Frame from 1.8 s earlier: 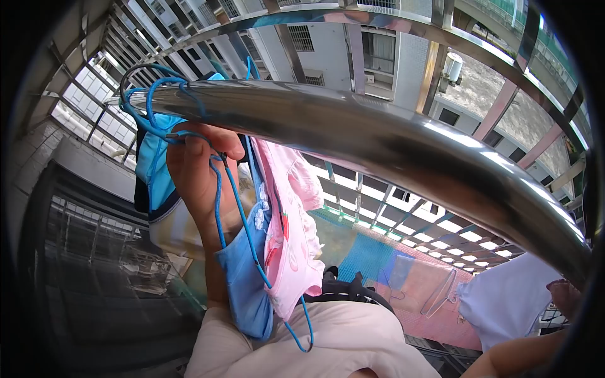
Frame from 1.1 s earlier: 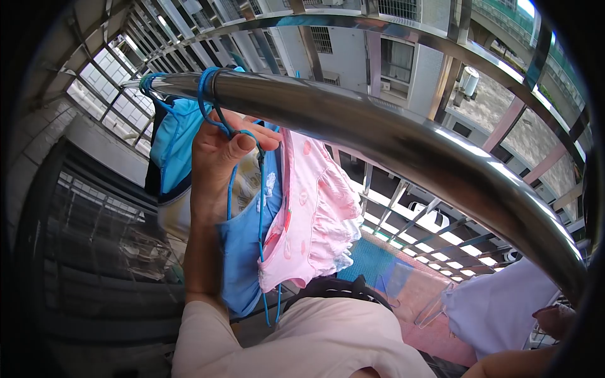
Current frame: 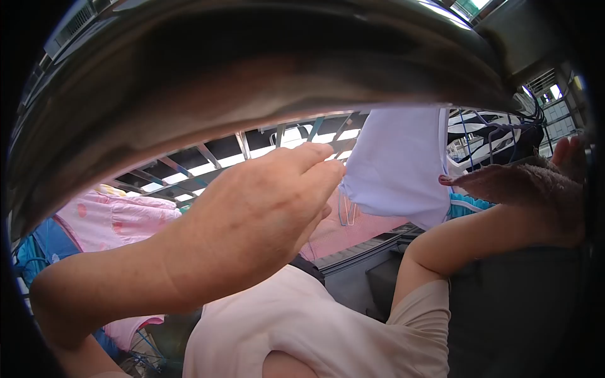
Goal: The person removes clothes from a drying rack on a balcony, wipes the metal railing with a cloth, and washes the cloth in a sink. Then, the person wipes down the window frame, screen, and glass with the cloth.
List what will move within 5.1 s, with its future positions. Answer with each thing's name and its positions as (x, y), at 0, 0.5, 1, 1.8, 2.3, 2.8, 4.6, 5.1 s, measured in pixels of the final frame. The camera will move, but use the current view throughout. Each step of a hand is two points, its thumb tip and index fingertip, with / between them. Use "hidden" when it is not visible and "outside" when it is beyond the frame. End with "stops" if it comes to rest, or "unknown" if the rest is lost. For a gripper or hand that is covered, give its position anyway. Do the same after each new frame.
mauve cleaning cloth: (520, 185) (531, 265) (558, 146) (511, 134) (478, 145) (445, 156) hidden hidden
lavender top on purple hanger: (402, 165) (427, 198) (424, 240) (277, 229) (149, 236) (130, 236) (269, 222) (269, 222)
left hand: (311, 212)/(334, 170) (508, 146)/(496, 133) (494, 156)/(491, 146) (117, 184)/(134, 136) unknown

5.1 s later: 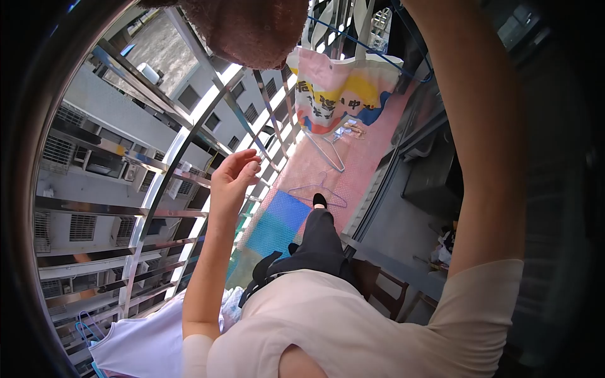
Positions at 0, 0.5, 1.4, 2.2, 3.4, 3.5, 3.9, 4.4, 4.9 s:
mauve cleaning cloth: hidden outside outside outside (318, 12) (318, 23) (286, 33) (226, 47) (203, 63)
printed tote bag on blue hanger: (342, 93) (342, 93) (350, 87) (337, 103) (189, 274) (181, 286) (171, 316) (164, 322) (165, 353)

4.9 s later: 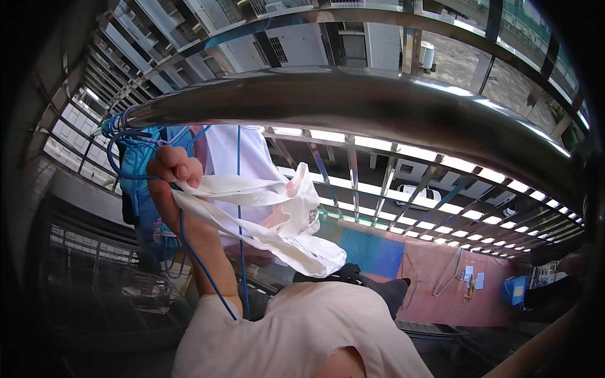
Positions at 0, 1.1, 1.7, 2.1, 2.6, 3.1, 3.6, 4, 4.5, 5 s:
mauve cleaning cloth: (573, 265) (574, 249) (573, 253) (451, 159) (440, 136) (426, 113) (410, 88) hidden hidden hidden
printed tote bag on blue hanger: (288, 217) (285, 216) (334, 221) (318, 210) (302, 222) stops
left hand: (147, 188)/(171, 173) (136, 176)/(171, 137) (254, 163)/(262, 142) (239, 151)/(238, 137) (413, 202)/(412, 189) (415, 145)/(407, 136) (399, 89)/(393, 75) (374, 160)/(371, 153) (351, 149)/(346, 143) (405, 157)/(403, 150)

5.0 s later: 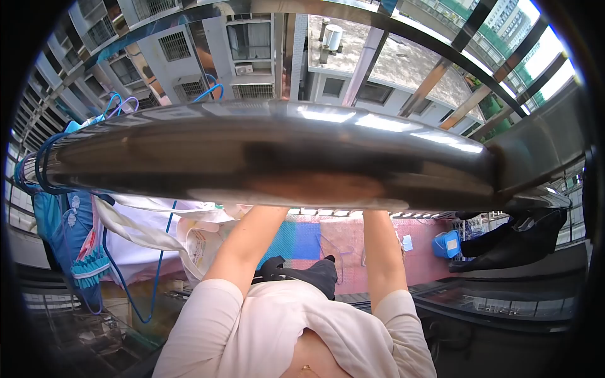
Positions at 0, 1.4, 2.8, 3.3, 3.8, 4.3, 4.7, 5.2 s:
mauve cleaning cloth: hidden (306, 195) hidden hidden (411, 173) (364, 202) (382, 187) (346, 196)
left hand: (294, 147)/(292, 140) (288, 179)/(281, 178) (408, 127)/(401, 108) (377, 154)/(379, 144) (392, 166)/(408, 160) (353, 199)/(354, 191) (362, 188)/(372, 181) (328, 198)/(335, 187)
right hand: (364, 160)/(366, 149) (315, 187)/(317, 186) (414, 155)/(427, 151) (390, 156)/(393, 151) (419, 175)/(431, 170) (373, 204)/(382, 203) (391, 186)/(394, 179) (360, 199)/(363, 192)

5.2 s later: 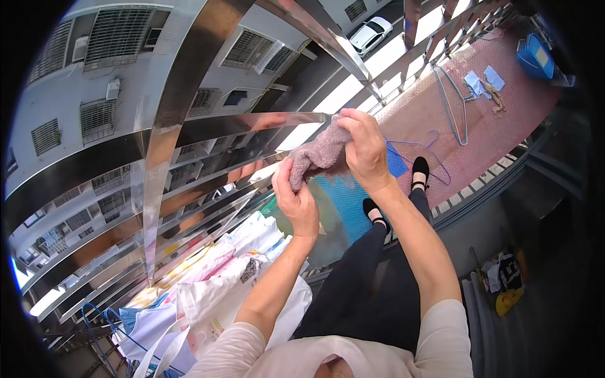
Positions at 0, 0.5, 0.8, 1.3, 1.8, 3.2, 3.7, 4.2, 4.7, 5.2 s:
mauve cleaning cloth: (320, 154) (284, 193) (283, 173) (251, 193) (228, 212) (330, 185) (351, 174) (364, 145) (352, 122) (357, 125)
left hand: (299, 181)/(290, 159) (272, 205)/(262, 191) (271, 190)/(270, 173) (245, 201)/(243, 192) (227, 215)/(222, 206) (303, 175)/(299, 168) (332, 173)/(329, 161) (341, 157)/(337, 155) (340, 124)/(333, 114) (352, 139)/(352, 134)
right hand: (352, 133)/(342, 120) (299, 173)/(291, 163) (290, 170)/(284, 161) (254, 187)/(248, 177) (238, 215)/(230, 207) (359, 185)/(364, 177) (385, 182)/(385, 170) (391, 142)/(391, 130) (357, 114)/(354, 108) (360, 121)/(356, 114)

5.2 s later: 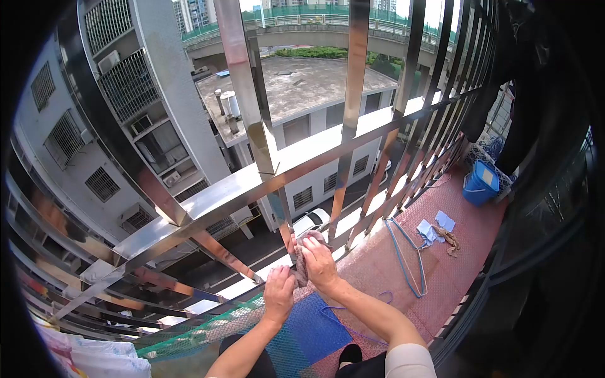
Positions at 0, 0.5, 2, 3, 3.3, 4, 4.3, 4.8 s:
mauve cleaning cloth: (302, 263) (230, 288) (178, 329) (165, 333) (133, 341) (255, 294) (278, 286) (311, 282)
left hand: (289, 282)/(292, 275) (234, 294)/(219, 282) (169, 335)/(155, 328) (162, 346)/(156, 338) (120, 338)/(114, 335) (243, 314)/(240, 305) (290, 299)/(288, 290) (301, 300)/(299, 287)
right hand: (305, 258)/(303, 247) (246, 283)/(247, 258) (192, 323)/(181, 310) (170, 332)/(159, 324) (138, 342)/(130, 333) (263, 280)/(258, 280) (282, 286)/(287, 278) (326, 280)/(320, 274)

